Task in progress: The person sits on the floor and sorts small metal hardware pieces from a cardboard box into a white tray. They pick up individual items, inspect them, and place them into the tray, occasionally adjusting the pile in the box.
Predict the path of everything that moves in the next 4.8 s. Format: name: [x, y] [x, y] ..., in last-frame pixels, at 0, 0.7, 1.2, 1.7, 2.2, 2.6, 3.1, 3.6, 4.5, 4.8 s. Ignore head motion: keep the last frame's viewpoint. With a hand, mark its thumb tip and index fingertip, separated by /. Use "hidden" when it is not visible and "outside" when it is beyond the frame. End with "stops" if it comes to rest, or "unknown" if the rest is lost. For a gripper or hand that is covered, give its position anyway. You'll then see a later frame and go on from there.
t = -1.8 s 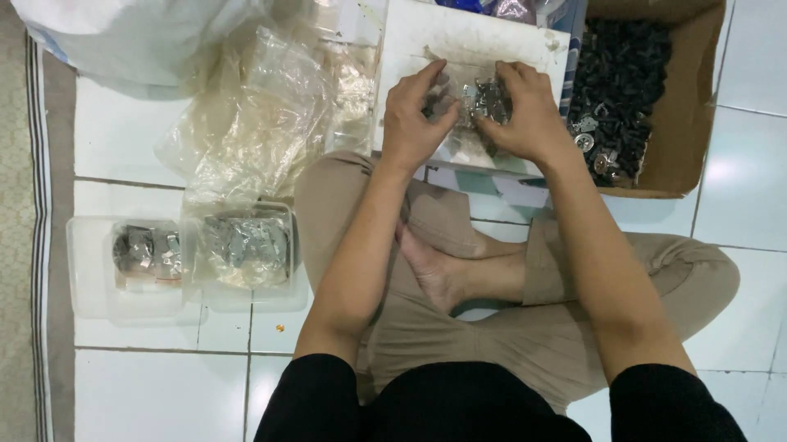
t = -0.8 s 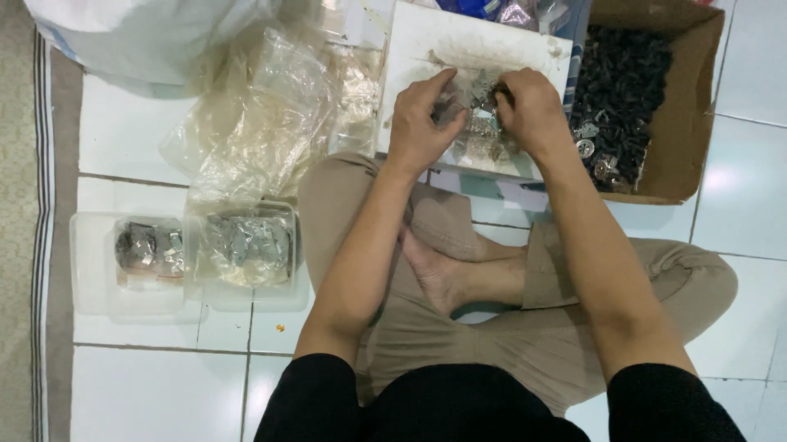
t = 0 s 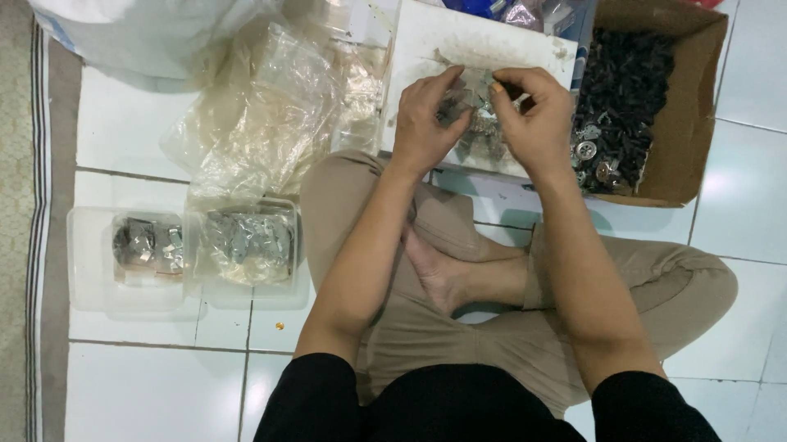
small silver metal bracket: hidden [501, 103] [488, 99] [491, 89] [483, 89] [470, 77] hidden hidden hidden hidden
right hand: [497, 87]/[493, 76] [483, 112]/[506, 83] [481, 106]/[488, 94] [493, 98]/[499, 93] [479, 104]/[492, 103] [470, 78]/[476, 81] [485, 140]/[516, 97] [486, 103]/[495, 77] [495, 118]/[489, 91] [496, 113]/[493, 95]

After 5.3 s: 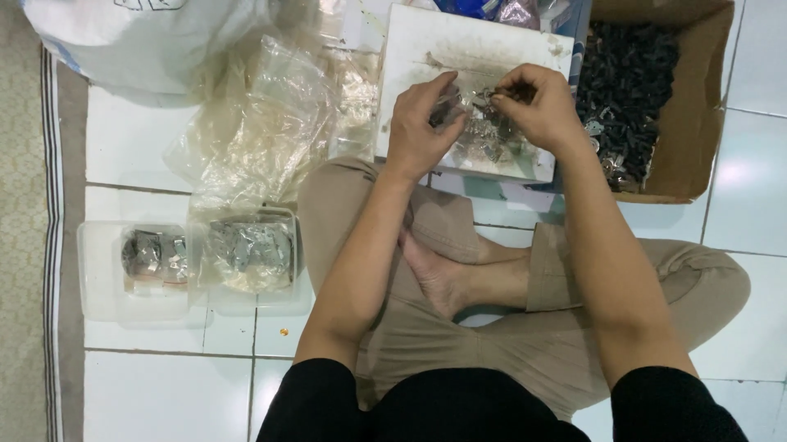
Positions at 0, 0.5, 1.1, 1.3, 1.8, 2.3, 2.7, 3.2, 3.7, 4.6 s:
small silver metal bracket: [489, 92] [466, 82] [465, 88] [464, 86] hidden hidden hidden hidden hidden hidden
small silver metal bracket: hidden hidden hidden hidden hidden hidden [482, 97] [489, 102] [488, 99] [467, 85]
right hand: [493, 98]/[498, 94] [466, 90]/[468, 86] [469, 97]/[467, 86] [470, 95]/[466, 79] [490, 154]/[520, 108] [474, 111]/[502, 71] [481, 98]/[478, 86] [482, 106]/[483, 91] [495, 106]/[490, 96] [471, 94]/[468, 78]

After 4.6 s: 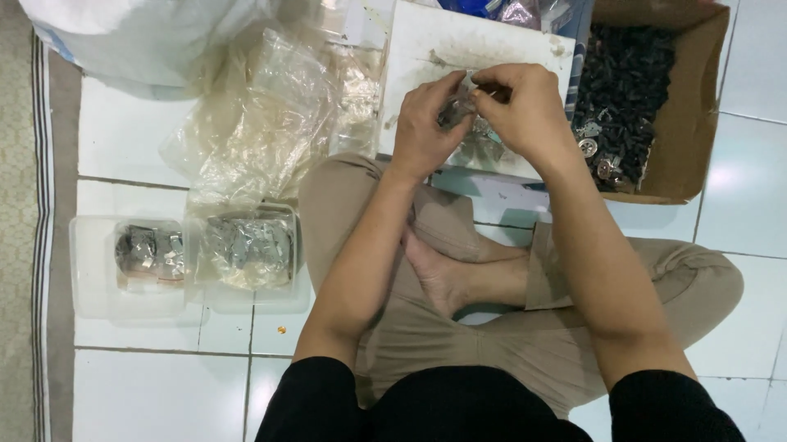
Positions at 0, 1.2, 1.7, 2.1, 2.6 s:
small silver metal bracket: hidden [503, 113] [506, 92] [483, 88] hidden
right hand: [476, 93]/[473, 77] [500, 129]/[506, 96] [510, 97]/[510, 99] [482, 93]/[478, 87] [498, 125]/[527, 134]

